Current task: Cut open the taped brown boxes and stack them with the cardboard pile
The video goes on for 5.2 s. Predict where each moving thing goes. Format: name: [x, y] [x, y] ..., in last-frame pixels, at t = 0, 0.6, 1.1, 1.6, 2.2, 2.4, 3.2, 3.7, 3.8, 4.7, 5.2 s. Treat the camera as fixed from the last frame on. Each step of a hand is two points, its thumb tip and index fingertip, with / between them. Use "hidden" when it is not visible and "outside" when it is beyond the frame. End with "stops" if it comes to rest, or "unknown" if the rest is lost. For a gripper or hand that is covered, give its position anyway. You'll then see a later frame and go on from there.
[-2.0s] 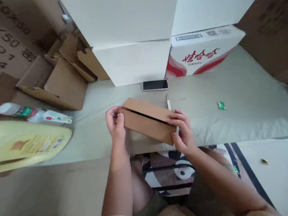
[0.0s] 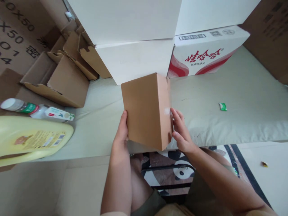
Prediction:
small taped brown box: [146, 111] [160, 116] [155, 119] [154, 119] [154, 120] [154, 120] [155, 119] [155, 120] [156, 120] [153, 119] [154, 119]
white utility knife: [171, 103] [171, 103] [171, 103] [171, 103] [170, 116] [168, 114] [173, 116] [178, 116] [180, 116] hidden hidden
left hand: [124, 108]/[137, 112] [149, 120]/[150, 121] [139, 114]/[139, 103] [137, 114]/[137, 103] [137, 114]/[136, 104] [137, 114]/[136, 104] [137, 114]/[137, 103] [137, 114]/[138, 104] [138, 114]/[138, 103] [139, 114]/[139, 104] [140, 114]/[141, 104]
right hand: [173, 132]/[171, 110] [179, 129]/[167, 118] [173, 131]/[160, 123] [170, 118]/[170, 116] [170, 121]/[166, 116] [173, 119]/[166, 116] [170, 118]/[171, 115] [173, 117]/[173, 117] [176, 117]/[174, 116] [170, 135]/[165, 137] [167, 134]/[162, 136]

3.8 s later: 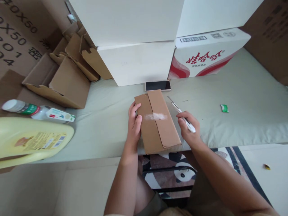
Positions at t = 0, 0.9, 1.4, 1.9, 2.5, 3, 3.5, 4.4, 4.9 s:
white utility knife: [184, 119] [182, 143] [180, 143] [176, 139] [182, 142] [192, 143] [205, 140] [175, 113] [178, 111]
right hand: [178, 118]/[175, 118] [173, 137]/[168, 139] [169, 136]/[165, 138] [165, 133]/[162, 135] [167, 137]/[165, 140] [175, 140]/[172, 143] [191, 135]/[185, 137] [174, 125]/[172, 110] [173, 124]/[174, 110]

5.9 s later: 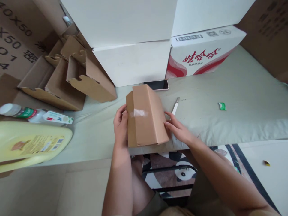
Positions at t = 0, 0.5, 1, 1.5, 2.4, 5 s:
small taped brown box: [146, 116] [151, 115] [151, 111] [147, 110] [151, 110] [157, 139]
left hand: [126, 109]/[127, 106] [128, 111]/[130, 113] [135, 112]/[130, 111] [123, 114]/[124, 108] [127, 112]/[125, 115] unknown
right hand: [165, 123]/[163, 113] [171, 116]/[167, 110] [172, 120]/[171, 109] [171, 124]/[171, 109] [179, 118]/[174, 110] [179, 116]/[182, 108]

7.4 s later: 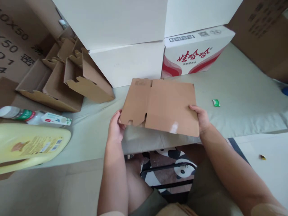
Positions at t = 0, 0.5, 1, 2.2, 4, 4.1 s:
small taped brown box: [161, 107] [259, 91] [263, 25] hidden hidden hidden
small taped brown box: [88, 79] [88, 79] [88, 79] [79, 85] [134, 122] [134, 119]
left hand: [121, 111]/[123, 110] [126, 111]/[130, 113] [131, 109]/[134, 112] [105, 117]/[112, 119] [91, 122]/[101, 113] [93, 119]/[105, 116]
right hand: [187, 106]/[182, 108] [257, 122]/[265, 126] [251, 78]/[256, 75] [94, 92]/[81, 77] [172, 117]/[163, 105] [169, 117]/[164, 105]

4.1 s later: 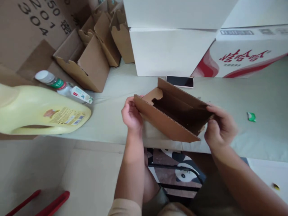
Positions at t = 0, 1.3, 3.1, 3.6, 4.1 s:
small taped brown box: [172, 112] [179, 112] [199, 96] [177, 97] [184, 96]
left hand: [127, 101]/[137, 101] [149, 101]/[153, 95] unknown
right hand: [204, 119]/[199, 104] [203, 121]/[193, 117] [212, 121]/[199, 101] [193, 113]/[184, 109] [192, 113]/[179, 107]

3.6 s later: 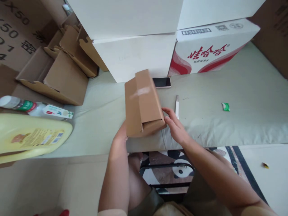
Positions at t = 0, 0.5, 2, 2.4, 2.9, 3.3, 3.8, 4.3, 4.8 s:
white utility knife: [177, 107] [177, 107] [177, 107] [177, 107] [177, 107] [177, 107] [177, 107] [178, 108] [200, 120]
small taped brown box: [143, 104] [153, 100] [159, 106] [160, 106] [159, 106] [150, 117] [148, 118] [148, 117] [151, 119]
right hand: [164, 116]/[160, 111] [165, 115]/[156, 110] [171, 119]/[164, 111] [172, 120]/[164, 111] [170, 119]/[163, 112] [164, 129]/[156, 123] [172, 122]/[162, 118] [176, 116]/[175, 106] [188, 114]/[182, 112]

